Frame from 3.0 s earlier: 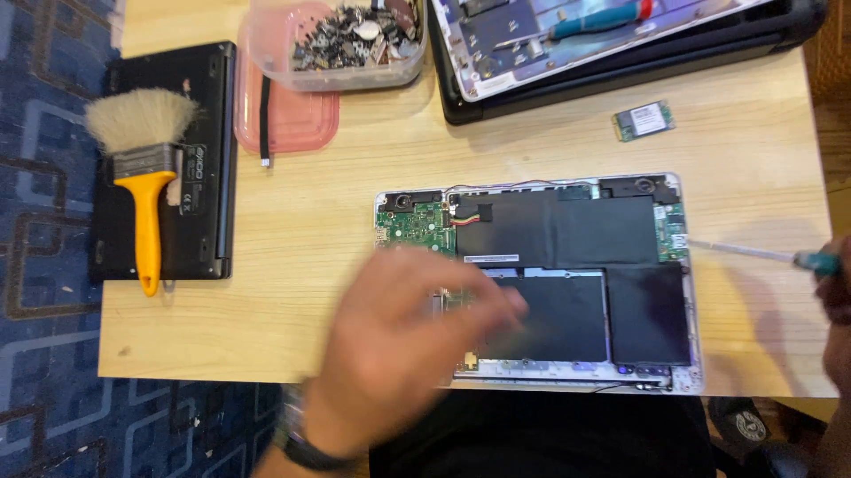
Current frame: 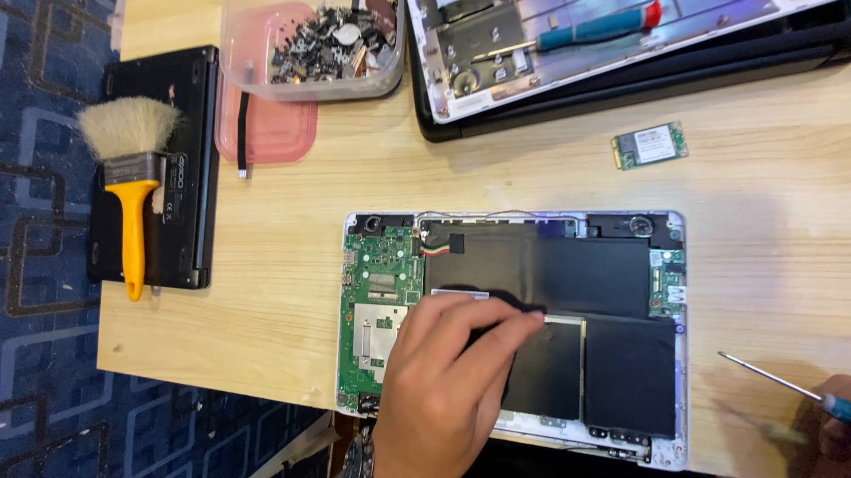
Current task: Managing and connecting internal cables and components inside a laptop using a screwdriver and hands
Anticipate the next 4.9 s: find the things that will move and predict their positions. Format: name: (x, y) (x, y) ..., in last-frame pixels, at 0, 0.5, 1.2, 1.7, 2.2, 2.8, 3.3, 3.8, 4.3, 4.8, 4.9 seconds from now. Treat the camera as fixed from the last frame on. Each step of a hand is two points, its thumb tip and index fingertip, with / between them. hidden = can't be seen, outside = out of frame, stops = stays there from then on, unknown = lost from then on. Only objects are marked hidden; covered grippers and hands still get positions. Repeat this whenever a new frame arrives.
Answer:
teal screwdriver with red cap: hidden hidden (645, 383) (622, 379) (654, 372) (652, 371) (654, 375) (671, 376) (669, 377) (688, 339) (698, 334)
left hand: (515, 333)/(540, 315) (537, 337)/(552, 311) (517, 354)/(505, 345) (508, 348)/(493, 318) (517, 343)/(506, 323) (522, 349)/(517, 325) (526, 351)/(531, 321) (529, 355)/(531, 319) (524, 351)/(520, 326) (517, 351)/(524, 329) (514, 353)/(525, 328)

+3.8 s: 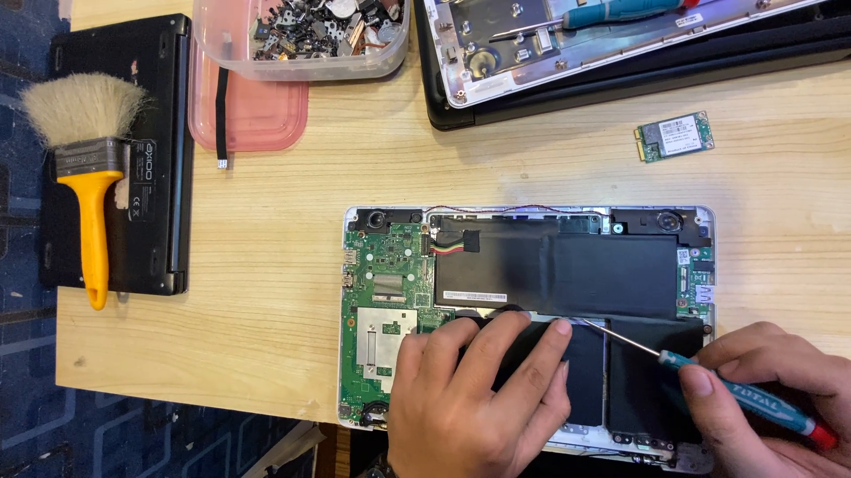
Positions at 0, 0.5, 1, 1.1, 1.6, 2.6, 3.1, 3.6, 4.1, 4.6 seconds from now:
teal screwdriver with red cap: (702, 377) (702, 379) (726, 340) (735, 334) (706, 327) (695, 317) (693, 314) (692, 327) (613, 339) (687, 343)
left hand: (560, 361)/(565, 323) (557, 357)/(552, 330) (548, 358)/(557, 334) (546, 359)/(558, 332) (543, 358)/(558, 328) (546, 362)/(562, 328) (544, 359)/(562, 327) (544, 358)/(559, 325) (549, 356)/(560, 324) (546, 358)/(544, 329)
right hand: (688, 371)/(725, 373) (677, 365)/(713, 387) (693, 340)/(739, 342) (703, 335)/(746, 338) (669, 332)/(707, 322) (651, 318)/(689, 325) (649, 318)/(690, 321) (642, 329)/(683, 335) (596, 350)/(615, 354) (638, 347)/(673, 342)

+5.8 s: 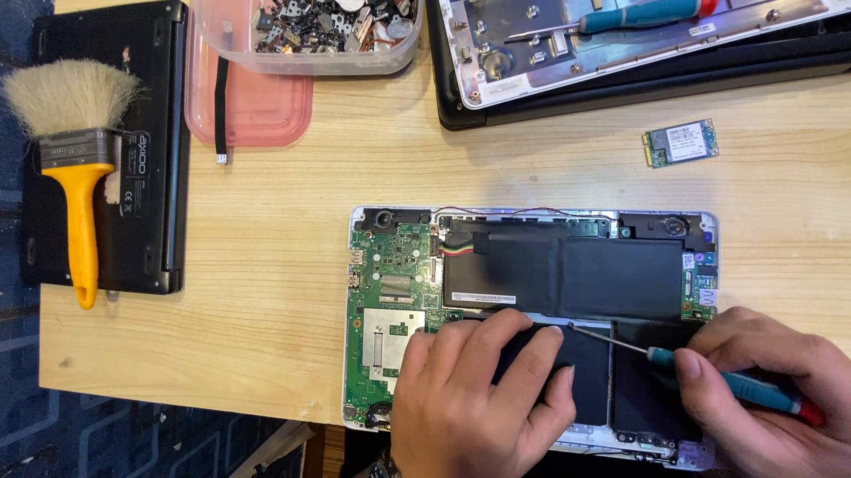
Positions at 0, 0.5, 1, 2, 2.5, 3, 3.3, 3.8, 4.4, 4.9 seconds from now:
teal screwdriver with red cap: (694, 368) (698, 367) (695, 370) (713, 373) (705, 372) (693, 373) (695, 373) (657, 362) (666, 388) (673, 410)
left hand: (561, 360)/(554, 334) (570, 367)/(571, 337) (567, 363)/(580, 329) (563, 360)/(577, 325) (567, 359)/(568, 326) (566, 357)/(560, 331) (565, 360)/(561, 331) (568, 374)/(562, 336) (570, 400)/(556, 345) (573, 411)/(565, 383)
right hand: (680, 358)/(712, 360) (680, 358)/(716, 365) (676, 361)/(712, 367) (697, 357)/(720, 396) (690, 358)/(721, 377) (676, 364)/(705, 372) (677, 365)/(706, 366) (610, 356)/(641, 348) (580, 339)/(629, 321) (641, 392)/(654, 381)

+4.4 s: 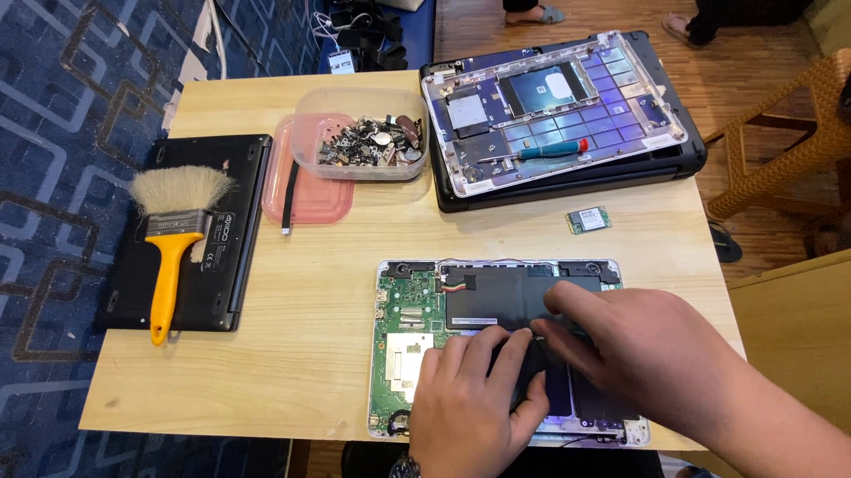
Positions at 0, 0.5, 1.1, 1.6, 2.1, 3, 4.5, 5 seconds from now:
teal screwdriver with red cap: (601, 365) (608, 379) (658, 323) (655, 328) (666, 319) (671, 312) (493, 267) (491, 262)
thin red and black speaker wire: (495, 260) (495, 260) (495, 260) (495, 260) (495, 260) (501, 259) (462, 259) (462, 261)
left hand: (540, 375)/(526, 333) (542, 377)/(534, 358) (500, 380)/(529, 361) (331, 326)/(325, 306) (376, 333)/(358, 281) (446, 261)/(474, 266) (426, 261)/(448, 254) (429, 267)/(448, 254)
right hand: (543, 340)/(572, 323) (586, 370)/(594, 362) (660, 301)/(672, 312) (659, 299)/(671, 310) (671, 291)/(685, 304) (675, 297)/(717, 288) (485, 269)/(466, 258) (482, 267)/(463, 252)

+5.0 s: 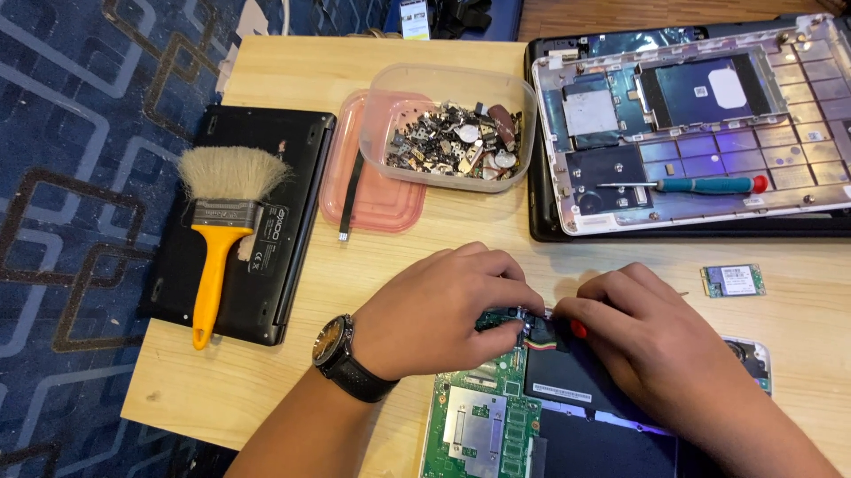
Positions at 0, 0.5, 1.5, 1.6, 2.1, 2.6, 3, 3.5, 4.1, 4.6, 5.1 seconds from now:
teal screwdriver with red cap: (592, 324) (588, 322) (580, 318) (581, 319) (593, 316) (605, 329) (607, 331) (593, 327) (594, 325) (589, 326) (597, 331)
left hand: (516, 328)/(541, 312) (522, 331)/(537, 314) (532, 330)/(531, 315) (533, 332)/(533, 315) (538, 344)/(547, 314) (533, 346)/(542, 316) (532, 343)/(542, 314) (537, 345)/(542, 317) stops
right hand: (578, 327)/(556, 302) (583, 321)/(560, 304) (577, 315)/(555, 303) (579, 314)/(555, 304) (594, 321)/(563, 298) (581, 345)/(575, 330) (584, 348)/(577, 333) (589, 340)/(562, 312) (581, 341)/(564, 311) (581, 331)/(564, 309) (588, 332)/(566, 314)

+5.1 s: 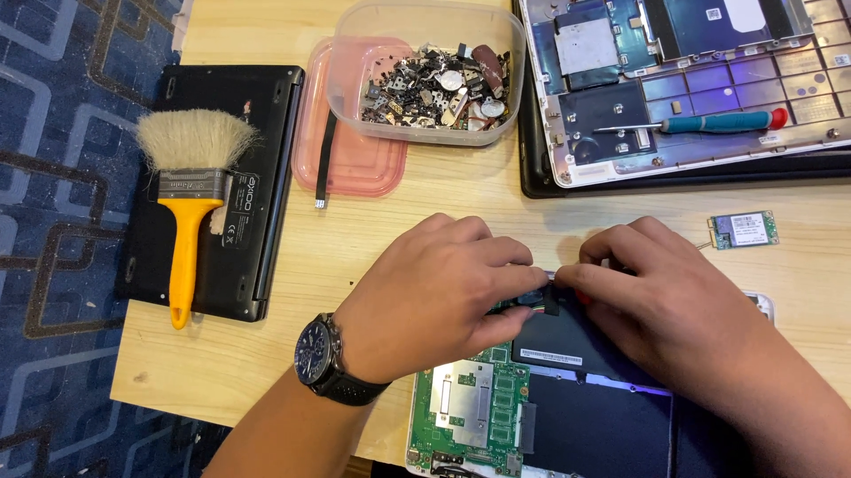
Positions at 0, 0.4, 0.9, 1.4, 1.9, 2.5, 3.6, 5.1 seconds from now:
teal screwdriver with red cap: (592, 293) (642, 278) (678, 276) (643, 256) (649, 258) (652, 287) (631, 296) (641, 282)
thin red and black speaker wire: (552, 276) (552, 274) (597, 274) (589, 278) (586, 276) (599, 270) (583, 278) (595, 279)
left hand: (525, 315)/(531, 287) (524, 314)/(514, 287) (526, 316)/(539, 288) (512, 313)/(536, 287) (503, 304)/(498, 296) (537, 319)/(561, 281) (547, 327)/(571, 284) (563, 327)/(571, 290)
right hand: (582, 294)/(558, 276) (587, 304)/(560, 280) (698, 277)/(678, 260) (668, 245)/(655, 239) (677, 251)/(662, 239) (635, 289)/(613, 245) (630, 281)/(590, 271) (617, 297)/(609, 263)

